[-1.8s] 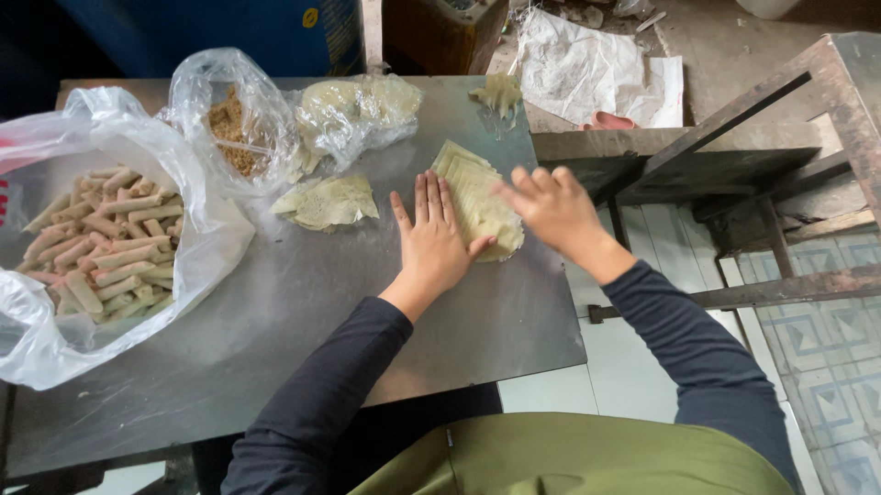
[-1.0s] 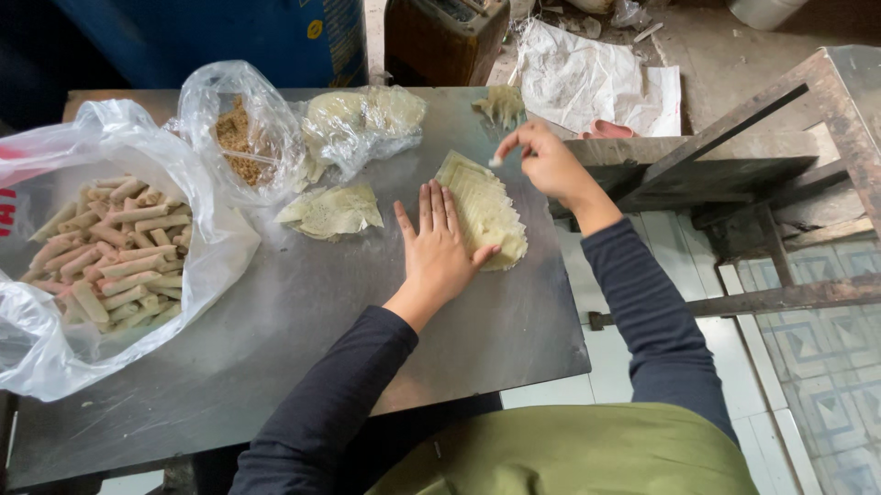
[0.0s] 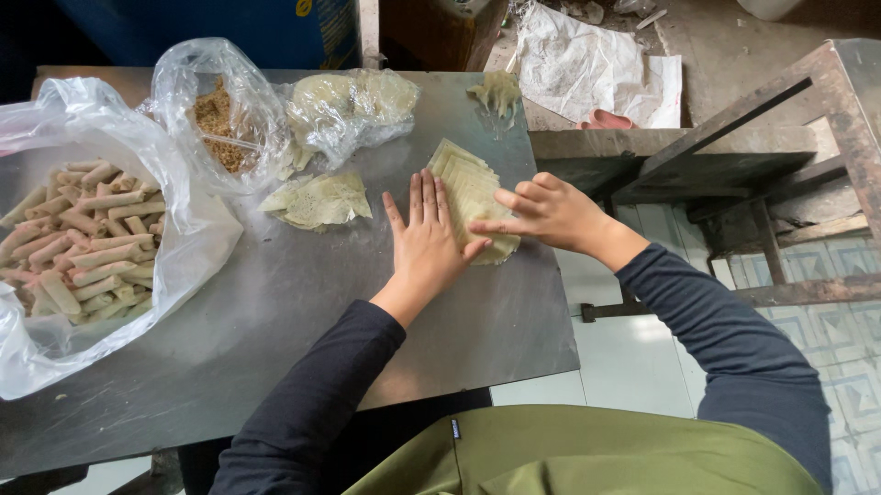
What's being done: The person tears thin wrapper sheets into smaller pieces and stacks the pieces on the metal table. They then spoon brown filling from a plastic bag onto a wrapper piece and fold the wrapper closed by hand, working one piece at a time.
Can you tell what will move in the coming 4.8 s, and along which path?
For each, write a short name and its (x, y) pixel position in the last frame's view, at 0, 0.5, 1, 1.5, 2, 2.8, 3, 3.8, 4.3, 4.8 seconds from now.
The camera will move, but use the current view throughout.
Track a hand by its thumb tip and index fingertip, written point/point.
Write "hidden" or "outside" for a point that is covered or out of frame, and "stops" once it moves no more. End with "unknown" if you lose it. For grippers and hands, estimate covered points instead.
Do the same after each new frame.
right hand: (518, 208)/(468, 225) (504, 185)/(459, 196) (510, 177)/(459, 162) (507, 164)/(458, 163) (482, 143)/(436, 150) (512, 93)/(482, 69) (507, 106)/(479, 93) (500, 163)/(453, 169) (478, 127)/(453, 119) (485, 148)/(457, 132)

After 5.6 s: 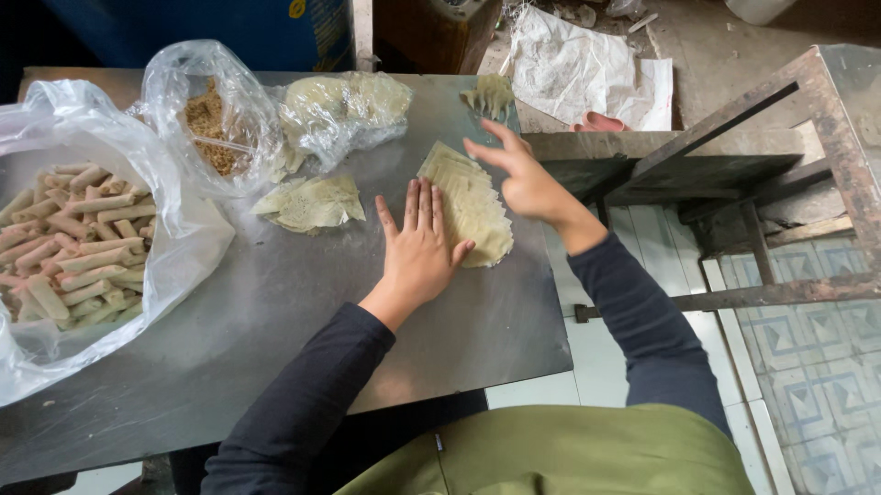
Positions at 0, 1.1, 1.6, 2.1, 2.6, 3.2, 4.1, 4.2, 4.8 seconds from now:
pale wrapper piece: hidden hidden hidden hidden hidden (474, 238) (481, 226) (500, 209) (368, 296)
left hand: (471, 241)/(433, 188) (473, 240)/(435, 186) (474, 239)/(435, 186) (475, 239)/(435, 185) (470, 241)/(439, 189) (449, 258)/(439, 243) (455, 232)/(458, 235) (457, 236)/(458, 234) (328, 292)/(320, 279)
right hand: (511, 187)/(460, 142) (486, 149)/(441, 138) (492, 162)/(467, 144) (467, 148)/(434, 145) (541, 211)/(489, 196) (535, 241)/(489, 224) (498, 219)/(514, 204) (516, 197)/(534, 172) (422, 264)/(390, 256)

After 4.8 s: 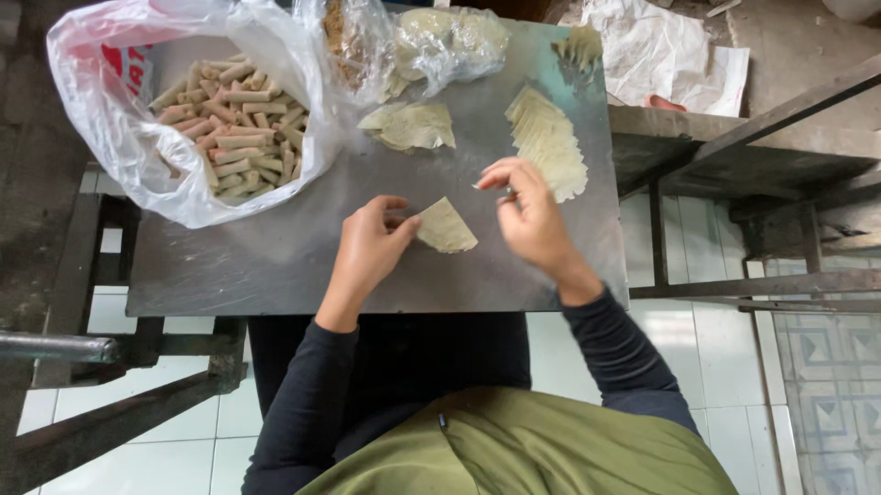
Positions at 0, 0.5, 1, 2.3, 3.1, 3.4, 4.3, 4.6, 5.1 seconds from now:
pale wrapper piece: (445, 228) (437, 237) (446, 242) (431, 249) stops
small clear plastic spoon: hidden hidden hidden (340, 63) (411, 103) (448, 207) (457, 252) (433, 137) hidden
left hand: (412, 217)/(403, 206) (416, 245)/(408, 225) (420, 250)/(415, 236) (404, 258)/(398, 243) (401, 251)/(395, 235) (398, 250)/(390, 232) (390, 247)/(390, 236) (395, 251)/(394, 236) (402, 253)/(400, 243)
right hand: (508, 197)/(483, 184) (478, 240)/(453, 241) (500, 223)/(478, 210) (339, 39)/(336, 35) (453, 118)/(443, 112) (492, 217)/(481, 210) (515, 262)/(493, 254) (467, 159)/(470, 157) (441, 213)/(447, 194)

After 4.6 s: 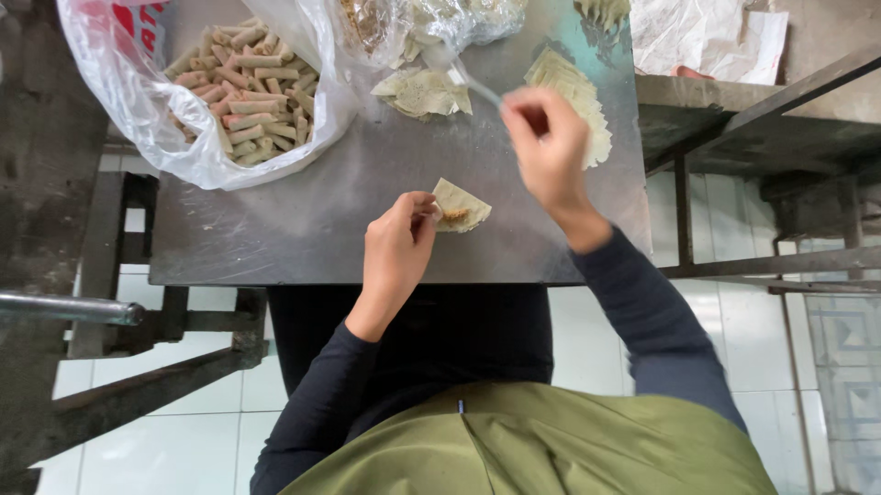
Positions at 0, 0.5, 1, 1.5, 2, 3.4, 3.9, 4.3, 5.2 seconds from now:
pale wrapper piece: (460, 208) (457, 209) (455, 205) (445, 202) (443, 201) (441, 195) (441, 187) (438, 171) hidden
left hand: (428, 212)/(427, 196) (435, 216)/(433, 205) (438, 222)/(438, 217) (433, 231)/(441, 217) (438, 216)/(433, 213) (433, 201)/(427, 202) (425, 181)/(418, 172) (434, 149)/(422, 145) (526, 181)/(549, 155)
right hand: (507, 109)/(510, 107) (477, 172)/(483, 151) (479, 209)/(486, 200) (462, 230)/(450, 208) (455, 225)/(448, 212) (449, 198)/(458, 192) (452, 178)/(459, 168) (488, 118)/(500, 114) (605, 119)/(600, 120)

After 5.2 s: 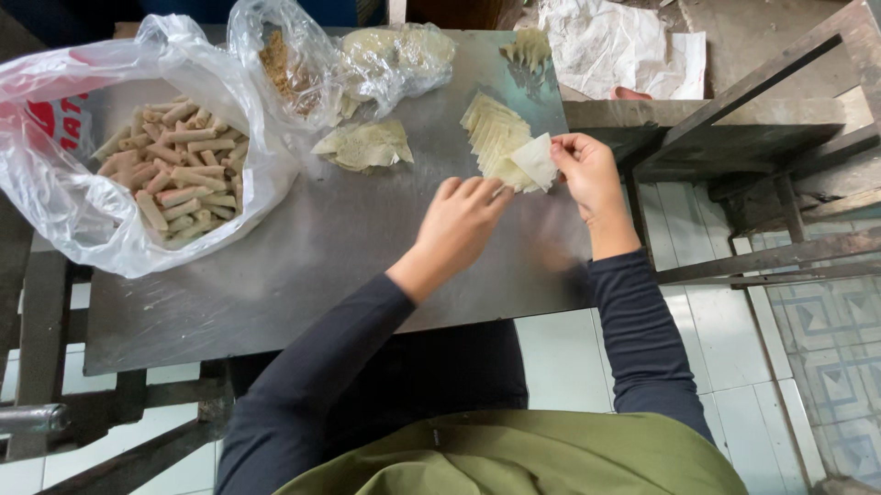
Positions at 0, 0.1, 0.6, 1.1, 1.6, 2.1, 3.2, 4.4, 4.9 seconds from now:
pale wrapper piece: (534, 161) (552, 146) (402, 215) (402, 215) (402, 215) (402, 215) (401, 215) (409, 213) (399, 210)
small clear plastic spoon: hidden hidden hidden (313, 85) (303, 89) (375, 98) (426, 219) (310, 102) (310, 102)
left hand: (482, 214)/(501, 186) (500, 206)/(507, 192) (306, 113)/(310, 69) (279, 152)/(275, 132) (301, 168)/(297, 138) (394, 229)/(378, 223) (378, 219)/(369, 212) (395, 229)/(392, 225) (398, 237)/(394, 230)
right hand: (552, 145)/(547, 147) (567, 124)/(559, 126) (369, 133)/(357, 119) (325, 81)/(329, 83) (306, 68)/(310, 74) (409, 102)/(406, 105) (468, 220)/(441, 214) (436, 206)/(442, 194) (420, 225)/(425, 205)

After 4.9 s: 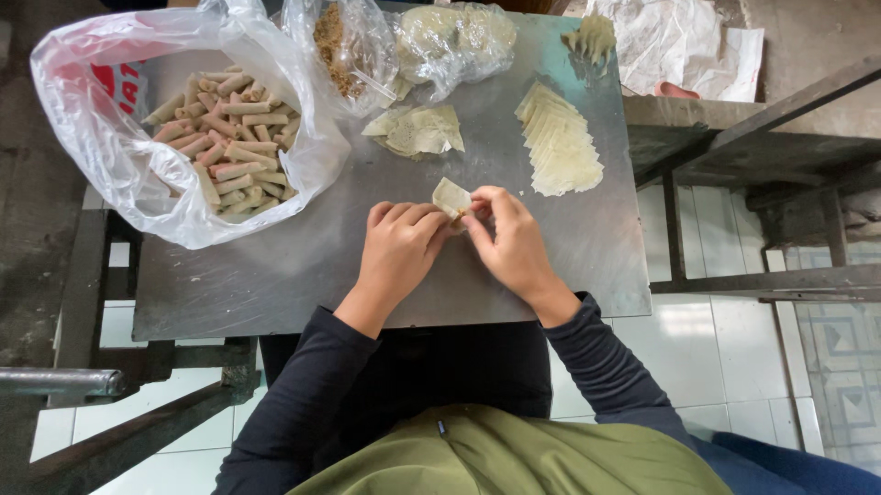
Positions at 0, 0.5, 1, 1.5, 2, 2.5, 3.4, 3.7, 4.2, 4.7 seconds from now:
pale wrapper piece: (452, 202) (450, 202) (451, 197) (450, 196) (446, 199) (449, 197) (446, 173) (453, 168) hidden hidden
pale wrapper piece: hidden hidden hidden hidden hidden hidden (568, 173) (553, 180) (558, 166) (605, 129)
left hand: (447, 229)/(444, 222) (445, 231)/(442, 224) (444, 210)/(443, 207) (444, 217)/(433, 215) (443, 215)/(438, 213) (444, 210)/(438, 206) (434, 151)/(425, 148) (453, 171)/(443, 164) (277, 133)/(258, 144) (552, 193)/(564, 178)
right hand: (469, 218)/(476, 198) (470, 217)/(466, 198) (463, 210)/(457, 203) (461, 212)/(466, 203) (456, 214)/(463, 205) (460, 214)/(467, 205) (457, 146)/(469, 137) (548, 182)/(560, 167) (572, 152)/(573, 153) (615, 100)/(610, 99)

